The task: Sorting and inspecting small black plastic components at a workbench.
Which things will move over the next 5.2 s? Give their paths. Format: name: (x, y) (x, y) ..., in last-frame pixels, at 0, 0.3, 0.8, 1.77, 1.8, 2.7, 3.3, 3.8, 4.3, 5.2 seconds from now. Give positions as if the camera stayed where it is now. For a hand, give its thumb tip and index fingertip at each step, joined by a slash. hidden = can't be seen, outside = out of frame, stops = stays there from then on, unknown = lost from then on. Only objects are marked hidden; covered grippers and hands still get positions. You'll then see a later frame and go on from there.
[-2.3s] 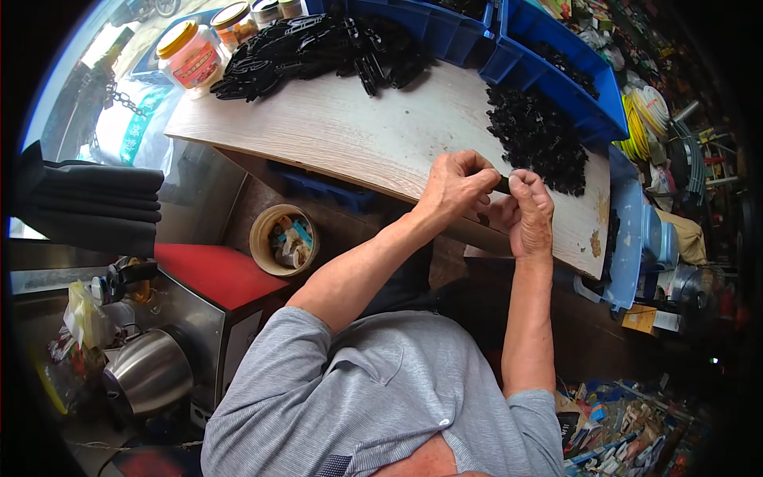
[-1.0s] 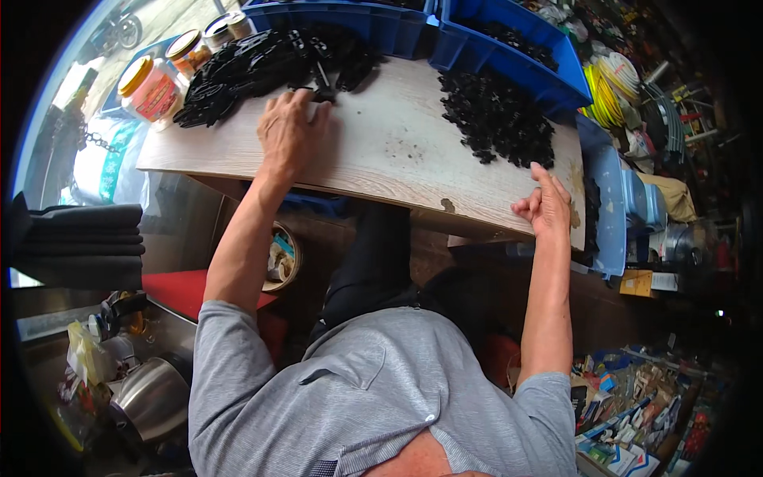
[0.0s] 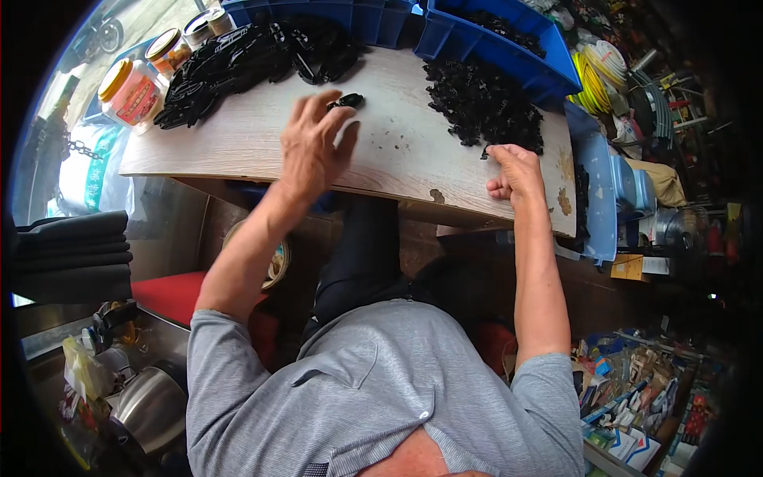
long black plastic shell: (347, 101) (342, 107) (342, 107) (448, 169) (449, 168) (453, 173) (579, 176) hidden hidden hidden
small black plastic clip: (485, 153) (473, 157) (466, 155) (464, 165) (465, 165) hidden hidden hidden hidden hidden
left hand: (356, 122)/(355, 114) (463, 148)/(467, 152) (460, 157)/(461, 156) (452, 176)/(453, 163) (454, 176)/(455, 164) (447, 163)/(447, 167) (346, 74)/(348, 69) (363, 93)/(358, 85) (429, 167)/(428, 154) (450, 142)/(453, 152)
right hand: (491, 148)/(491, 155) (481, 150)/(477, 151) (472, 160)/(470, 149) (479, 159)/(476, 156) (479, 159)/(477, 156) (461, 165)/(463, 184) (580, 174)/(566, 181) (482, 146)/(485, 142) (473, 148)/(479, 151) (479, 148)/(469, 152)

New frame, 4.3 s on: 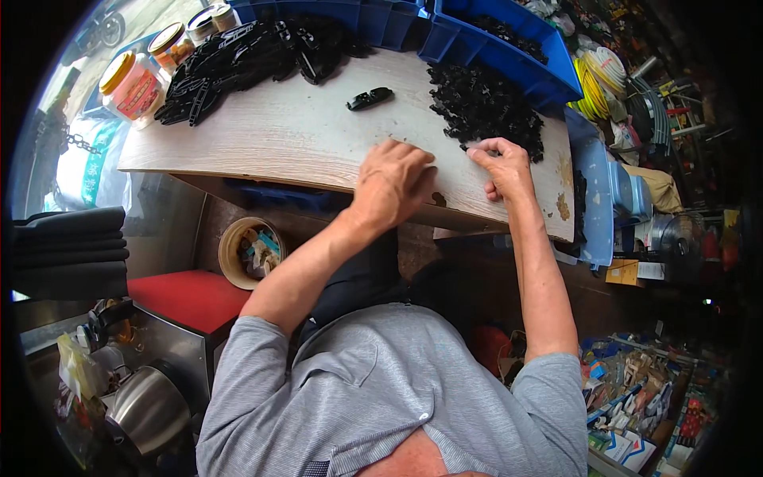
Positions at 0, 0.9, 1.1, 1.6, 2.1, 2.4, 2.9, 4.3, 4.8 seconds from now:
long black plastic shell: (371, 99) (371, 99) (371, 99) (366, 98) (414, 147) (447, 168) (457, 168) (471, 166) (511, 168)
small black plastic clip: (464, 147) (462, 152) (457, 156) (457, 158) (463, 154) (463, 164) hidden hidden hidden
left hand: (429, 170)/(429, 157) (451, 146)/(453, 155) (454, 149)/(454, 154) (390, 121)/(377, 109) (410, 149)/(405, 135) (458, 176)/(455, 163) (453, 154)/(452, 165) (429, 107)/(433, 104) (432, 110)/(433, 108)
right hand: (474, 151)/(479, 155) (479, 151)/(469, 156) (467, 158)/(466, 155) (473, 157)/(472, 159) (477, 156)/(475, 156) (477, 161)/(476, 160) (467, 164)/(469, 161) (488, 166)/(489, 187) (528, 168)/(520, 193)

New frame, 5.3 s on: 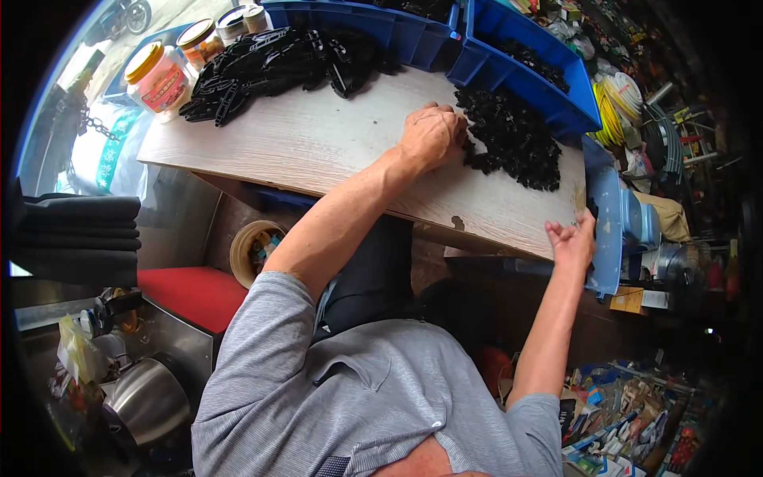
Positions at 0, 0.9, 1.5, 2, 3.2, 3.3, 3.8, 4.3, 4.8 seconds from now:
long black plastic shell: hidden hidden hidden hidden (396, 95) (409, 120) (467, 176) (475, 180) (469, 176)
left hand: (456, 135)/(455, 133) (454, 137)/(452, 134) (453, 130)/(454, 127) (486, 148)/(481, 153) (387, 103)/(381, 90) (405, 128)/(403, 116) (471, 184)/(472, 169) (471, 173)/(469, 175) (461, 172)/(463, 173)
right hand: (588, 209)/(576, 215) (517, 173)/(514, 178) (514, 171)/(511, 176) (497, 159)/(492, 158) (498, 167)/(493, 167) (500, 167)/(495, 166) (496, 173)/(495, 170) (484, 174)/(482, 172) (475, 171)/(475, 189)

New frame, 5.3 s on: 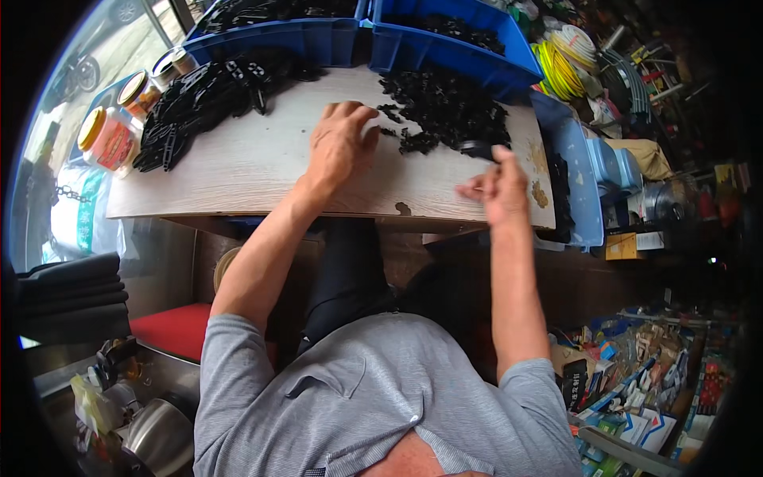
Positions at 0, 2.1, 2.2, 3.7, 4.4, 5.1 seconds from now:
long black plastic shell: hidden hidden hidden (371, 164) (412, 171) (423, 170)
left hand: (375, 127)/(375, 116) (262, 105)/(258, 93) (262, 108)/(260, 96) (362, 167)/(347, 159) (418, 177)/(416, 165) (414, 163)/(415, 167)
right hand: (502, 147)/(497, 165) (432, 157)/(433, 160) (433, 157)/(434, 160) (441, 156)/(440, 157) (442, 161)/(442, 158) (431, 161)/(432, 160)

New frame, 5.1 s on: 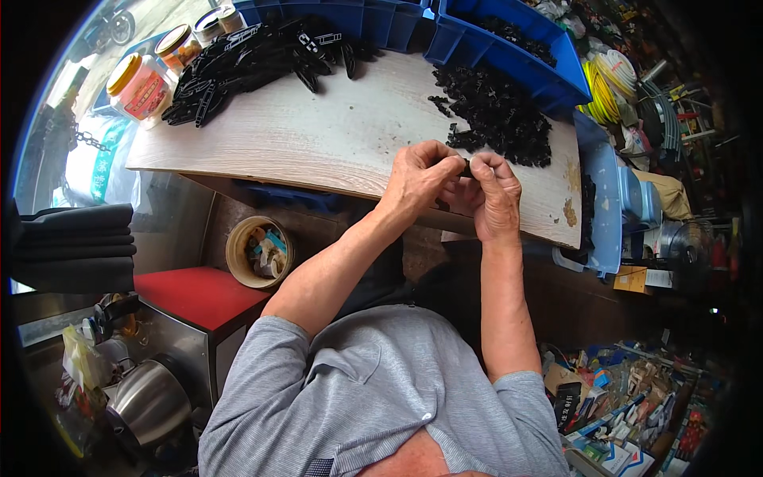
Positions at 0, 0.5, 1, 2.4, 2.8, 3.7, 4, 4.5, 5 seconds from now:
long black plastic shell: (466, 168) (466, 173) (581, 181) hidden hidden hidden hidden hidden hidden
long black plastic shell: hidden hidden hidden hidden hidden (348, 86) (355, 87) (384, 118) (365, 105)
left hand: (459, 160)/(459, 164) (457, 163)/(457, 167) (449, 144)/(445, 141) (462, 160)/(461, 162) (348, 116)/(359, 90) (342, 100)/(333, 99) (353, 103)/(343, 101) (372, 117)/(365, 116) (354, 112)/(352, 110)
right hand: (477, 160)/(477, 159) (476, 165)/(475, 185) (594, 182)/(578, 189) (471, 162)/(471, 159) (472, 161)/(469, 165) (475, 158)/(474, 164) (478, 159)/(476, 163) (481, 156)/(478, 162) (481, 150)/(479, 156)

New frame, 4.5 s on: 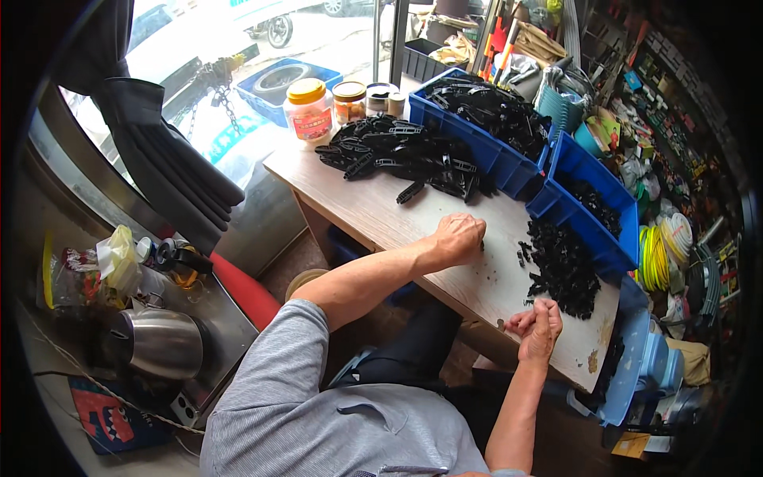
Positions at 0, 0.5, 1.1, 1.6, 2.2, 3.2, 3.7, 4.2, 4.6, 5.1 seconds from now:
long black plastic shell: (482, 246) (471, 229) (518, 296) (524, 302) (521, 303) hidden hidden hidden hidden hidden
small black plastic clip: hidden hidden hidden hidden hidden hidden (521, 271) (525, 287) (522, 298) (524, 299)
left hand: (473, 241)/(469, 238) (461, 231)/(461, 229) (521, 306)/(524, 296) (530, 308)/(527, 304) (519, 298)/(520, 298) (515, 262)/(514, 258) (511, 272)/(514, 267) (513, 289)/(518, 284) (462, 243)/(466, 228) (408, 192)/(404, 181)
right hand: (540, 298)/(537, 303) (542, 294)/(539, 298) (544, 298)/(541, 292) (539, 304)/(540, 301) (532, 297)/(522, 308) (602, 320)/(592, 325) (541, 297)/(539, 297) (526, 293)/(527, 288) (533, 300)/(532, 300) (535, 301)/(533, 301)

